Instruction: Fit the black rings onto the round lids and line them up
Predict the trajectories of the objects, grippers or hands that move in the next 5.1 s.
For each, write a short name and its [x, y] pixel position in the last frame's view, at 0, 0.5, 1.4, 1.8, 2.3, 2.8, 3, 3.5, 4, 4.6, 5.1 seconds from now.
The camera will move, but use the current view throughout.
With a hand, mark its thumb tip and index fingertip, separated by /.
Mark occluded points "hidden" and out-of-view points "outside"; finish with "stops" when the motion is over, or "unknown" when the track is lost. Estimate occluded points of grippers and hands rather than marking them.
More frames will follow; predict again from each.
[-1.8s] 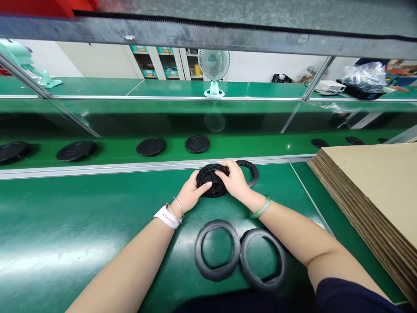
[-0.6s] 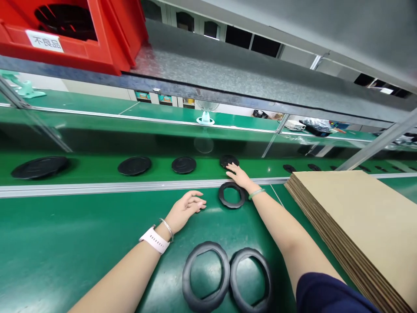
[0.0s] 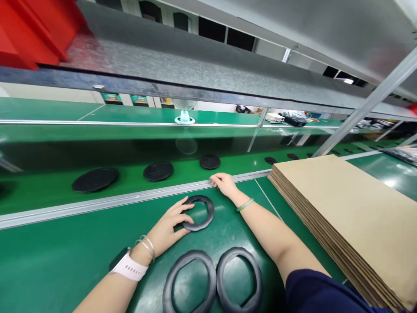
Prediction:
black plastic ring: [197, 213] [187, 203] [189, 201] [186, 202] [187, 205] [186, 203] [185, 203] [186, 204] [186, 204] [187, 207] [186, 208]
round black lid: [270, 160] [270, 161] [236, 175] [201, 190] [187, 202] [188, 201] [187, 201] [187, 202] [188, 202] [187, 206] [186, 207]
left hand: [191, 227]/[194, 222] [181, 205]/[182, 208] [189, 212]/[181, 206] [189, 219]/[181, 208] [187, 222]/[183, 209] [188, 222]/[180, 201] [188, 222]/[180, 201] [188, 222]/[180, 203] [188, 222]/[180, 204] [189, 222]/[180, 201] [183, 209]/[180, 201]
right hand: [214, 176]/[212, 180] [262, 160]/[261, 158] unknown

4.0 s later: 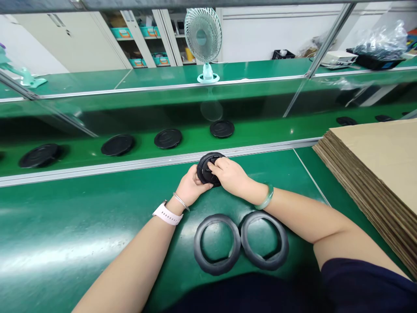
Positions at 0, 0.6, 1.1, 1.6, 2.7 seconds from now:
black plastic ring: [212, 170] [213, 172] [211, 173] [212, 173] [268, 128]
round black lid: [212, 169] [213, 172] [211, 173] [212, 172] [268, 127]
left hand: [214, 186]/[206, 169] [214, 187]/[206, 166] [209, 174]/[205, 166] [207, 171]/[204, 166] [212, 176]/[209, 173]
right hand: [214, 171]/[207, 166] [216, 162]/[218, 160] [211, 174]/[213, 161] [214, 169]/[215, 158] [231, 158]/[226, 150]

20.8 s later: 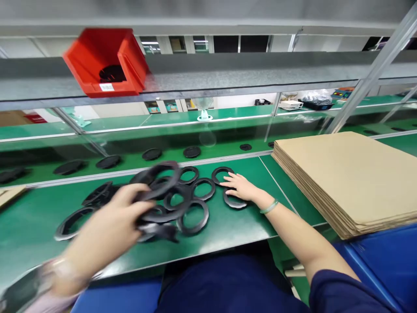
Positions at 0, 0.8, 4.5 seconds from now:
dark grey plastic ring: [237, 197] [248, 188] [249, 191]
bunch of black rings: [160, 198] [214, 181] hidden
left hand: [157, 217]/[172, 207] [224, 198]/[220, 177] [139, 190]/[136, 180]
right hand: [228, 193]/[222, 183] [241, 187]/[234, 176] [249, 176]/[249, 173]

